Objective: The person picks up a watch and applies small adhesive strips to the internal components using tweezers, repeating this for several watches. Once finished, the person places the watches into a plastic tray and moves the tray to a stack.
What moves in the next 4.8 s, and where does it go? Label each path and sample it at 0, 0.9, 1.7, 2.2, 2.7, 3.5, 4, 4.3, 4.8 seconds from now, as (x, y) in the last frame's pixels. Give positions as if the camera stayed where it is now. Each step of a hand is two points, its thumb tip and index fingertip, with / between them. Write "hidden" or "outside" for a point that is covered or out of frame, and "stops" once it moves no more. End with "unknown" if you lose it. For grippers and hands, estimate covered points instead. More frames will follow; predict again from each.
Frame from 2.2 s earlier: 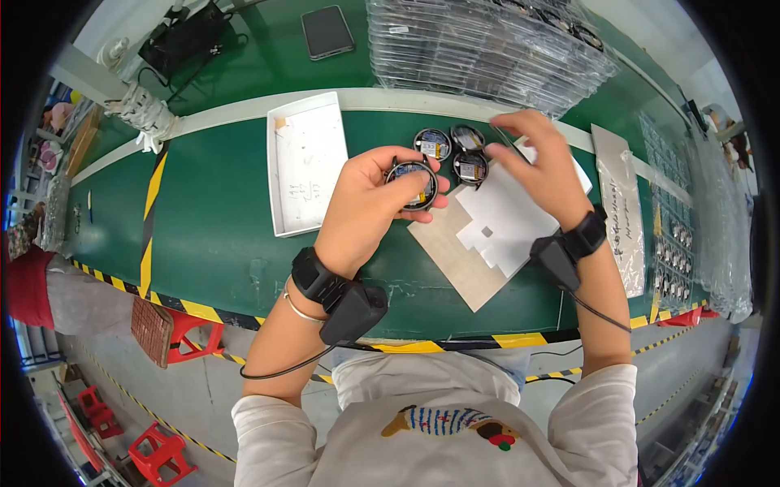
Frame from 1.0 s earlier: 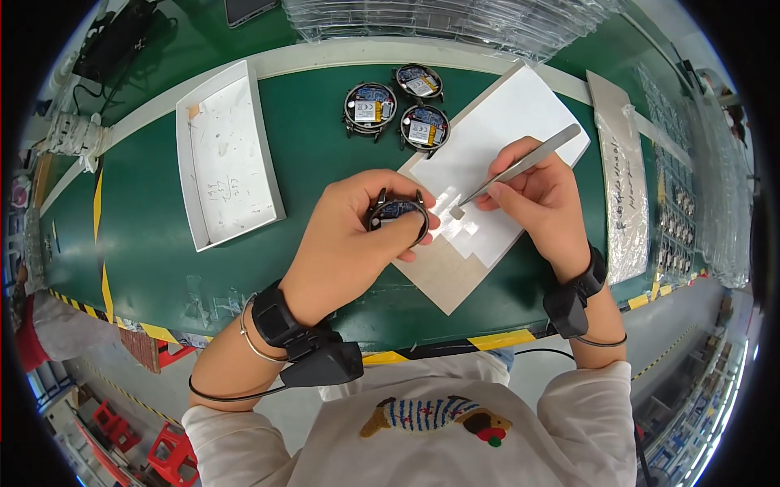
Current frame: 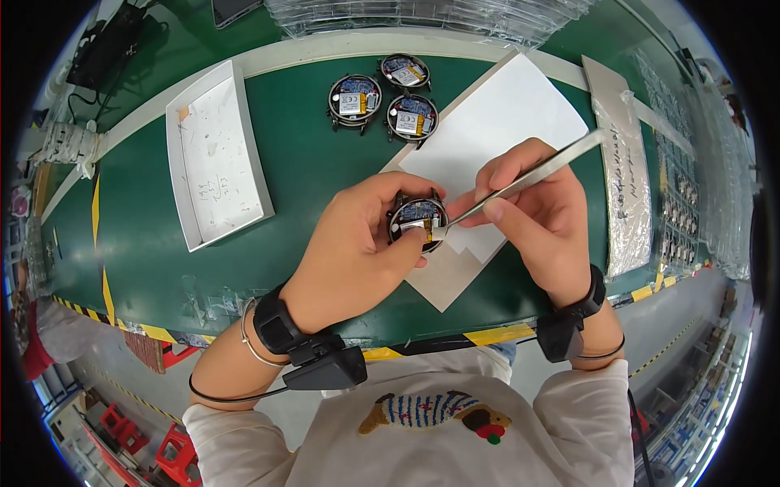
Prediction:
metal tweezers: (526, 178) (541, 222) (536, 169) (525, 178) (502, 169) (511, 169) (521, 169) (520, 168) (546, 192)
open round watch case: (418, 223) (414, 230) (399, 205) (314, 182) (305, 175) stops
open round watch case: (355, 97) (355, 97) (355, 97) (355, 97) (355, 97) (402, 187) (384, 194) (398, 197) (419, 195)
left hand: (420, 231)/(432, 193) (430, 227)/(435, 206) (406, 210)/(418, 171) (312, 167)/(310, 145) (341, 94)/(327, 70) (410, 172)/(424, 151) (405, 181)/(414, 173) (412, 190)/(413, 183) (419, 179)/(434, 162)
right hand: (492, 202)/(500, 177) (490, 230)/(495, 211) (517, 171)/(517, 153) (504, 192)/(520, 164) (470, 184)/(478, 162) (476, 184)/(483, 170) (485, 175)/(493, 164) (488, 171)/(494, 163) (519, 190)/(530, 177)

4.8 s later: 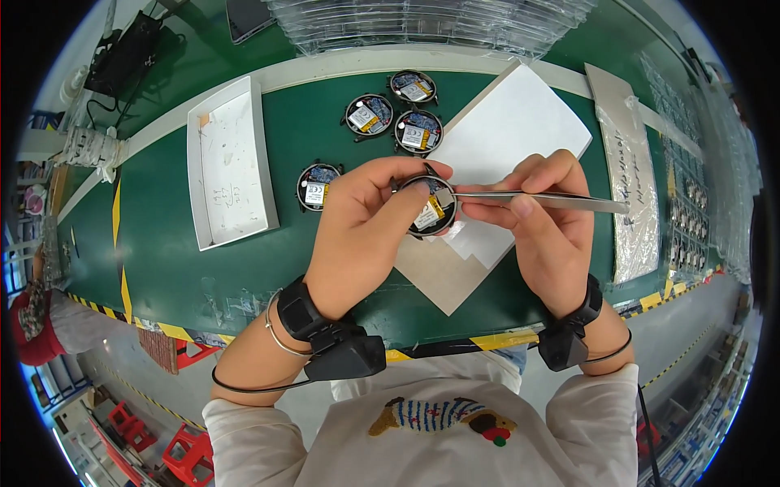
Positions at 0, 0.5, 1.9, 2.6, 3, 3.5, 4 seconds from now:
metal tweezers: (542, 200) (547, 229) (511, 179) (553, 187) (557, 185) (549, 203) (556, 204)
open round watch case: (425, 205) (429, 211) hidden (313, 185) stops
open round watch case: (368, 116) (368, 116) (368, 116) (436, 190) (437, 202) (423, 199) (440, 201)
left hand: (424, 190)/(439, 173) (435, 198)/(445, 179) (339, 117)/(341, 91) (435, 175)/(448, 147) (444, 189)/(463, 166) (439, 186)/(454, 173) (447, 195)/(464, 169)
right hand: (516, 198)/(527, 186) (520, 225)/(534, 208) (481, 183)/(486, 175) (547, 180)/(545, 172) (556, 179)/(553, 169) (540, 201)/(539, 189) (529, 199)/(535, 187)

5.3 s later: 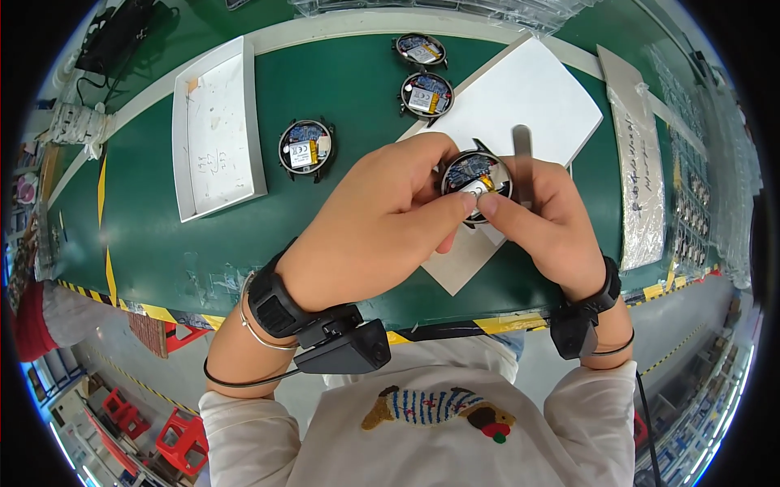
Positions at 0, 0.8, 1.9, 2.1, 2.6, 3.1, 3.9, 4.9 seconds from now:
metal tweezers: (523, 164) (507, 163) (542, 141) (518, 162) (508, 168) (552, 152) (580, 158) (581, 102)
open round watch case: (475, 185) (470, 183) (299, 147) stops
open round watch case: (428, 95) (428, 95) (425, 88) (447, 140) (419, 128) (432, 146) (453, 169) (442, 154)
left hand: (469, 201)/(464, 177) (459, 217)/(463, 148) (428, 109)/(413, 82) (448, 146)/(440, 127) (425, 133)/(421, 114) (440, 135)/(451, 124) (455, 156)/(478, 143) (457, 160)/(466, 126)
right hand: (478, 201)/(474, 200) (481, 194)/(476, 210) (512, 151)/(504, 147) (494, 191)/(490, 168) (488, 190)/(485, 169) (532, 157)/(534, 140) (559, 157)/(562, 142) (553, 110)/(552, 92)

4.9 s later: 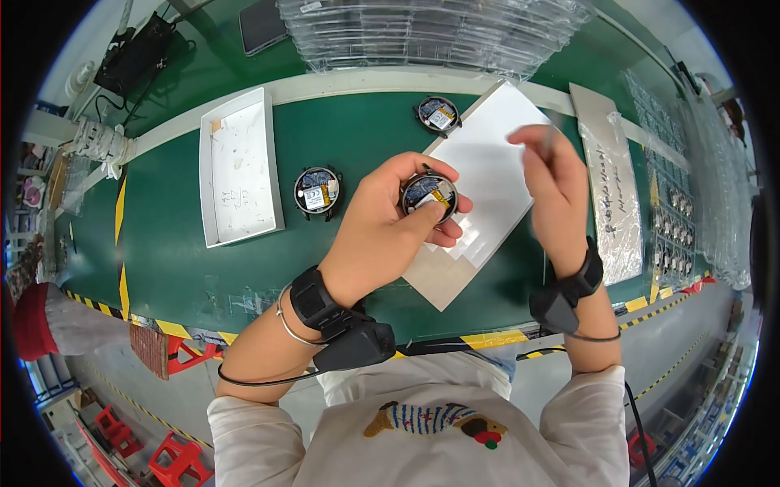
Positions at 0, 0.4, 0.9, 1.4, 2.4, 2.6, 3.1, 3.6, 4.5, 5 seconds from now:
metal tweezers: (547, 144) (448, 91) (530, 154) (502, 213) (547, 203) (552, 211) (555, 230) (544, 261) hidden hidden
open round watch case: (318, 191) (318, 191) (318, 191) (318, 191) (318, 191) (318, 191) (318, 191) (318, 191) (295, 193) hidden
open round watch case: (429, 197) (398, 181) (364, 165) (364, 165) (364, 165) (364, 165) (364, 165) (364, 165) (364, 165) hidden
open round watch case: (438, 114) (437, 114) (446, 189) (431, 195) (453, 217) (453, 220) (451, 224) (432, 220) (356, 139) (306, 200)
left hand: (442, 202)/(450, 173) (395, 152)/(394, 122) (454, 191)/(462, 165) (436, 195)/(443, 176) (456, 222)/(470, 204) (460, 224)/(472, 207) (459, 222)/(473, 211) (452, 214)/(460, 217) (273, 191)/(264, 172) (228, 247)/(215, 227)
right hand: (522, 154)/(523, 137) (437, 141)/(459, 107) (513, 186)/(506, 167) (481, 229)/(478, 213) (528, 203)/(533, 190) (525, 209)/(533, 195) (520, 228)/(533, 214) (531, 258)/(540, 253) (381, 164)/(354, 122) (342, 216)/(295, 175)

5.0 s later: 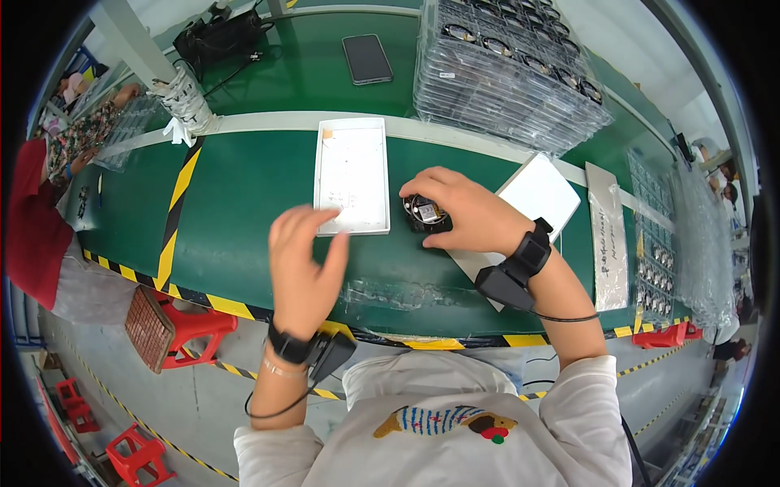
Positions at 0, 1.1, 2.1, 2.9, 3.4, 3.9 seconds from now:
open round watch case: (427, 212) outside (541, 30) hidden hidden hidden
left hand: (338, 236)/(333, 216) (266, 282)/(267, 277) (265, 277)/(265, 271) (264, 276)/(263, 271) (265, 282)/(265, 278) (267, 283)/(267, 277)
right hand: (432, 232)/(406, 194) (461, 17)/outside (540, 44)/(532, 29) (550, 63)/(549, 31) (456, 28)/(443, 17) (462, 23)/(454, 19)

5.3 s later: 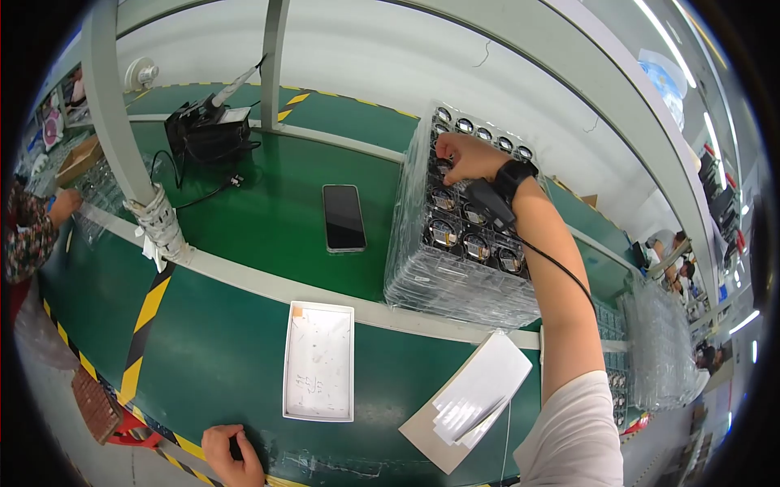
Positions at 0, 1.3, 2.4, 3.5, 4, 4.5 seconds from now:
stack of open watch cases: (444, 164) (519, 176) (541, 209) (436, 349) (392, 380) (450, 380)
left hand: (239, 437)/(240, 435) (236, 436)/(237, 434) (228, 436)/(229, 434) (243, 425)/(243, 421) (332, 423)/(333, 412) (374, 390)/(375, 365)
right hand: (445, 185)/(443, 159) (517, 197)/(525, 178) (542, 223)/(537, 197) (443, 364)/(429, 339) (402, 390)/(387, 367) (445, 397)/(441, 367)

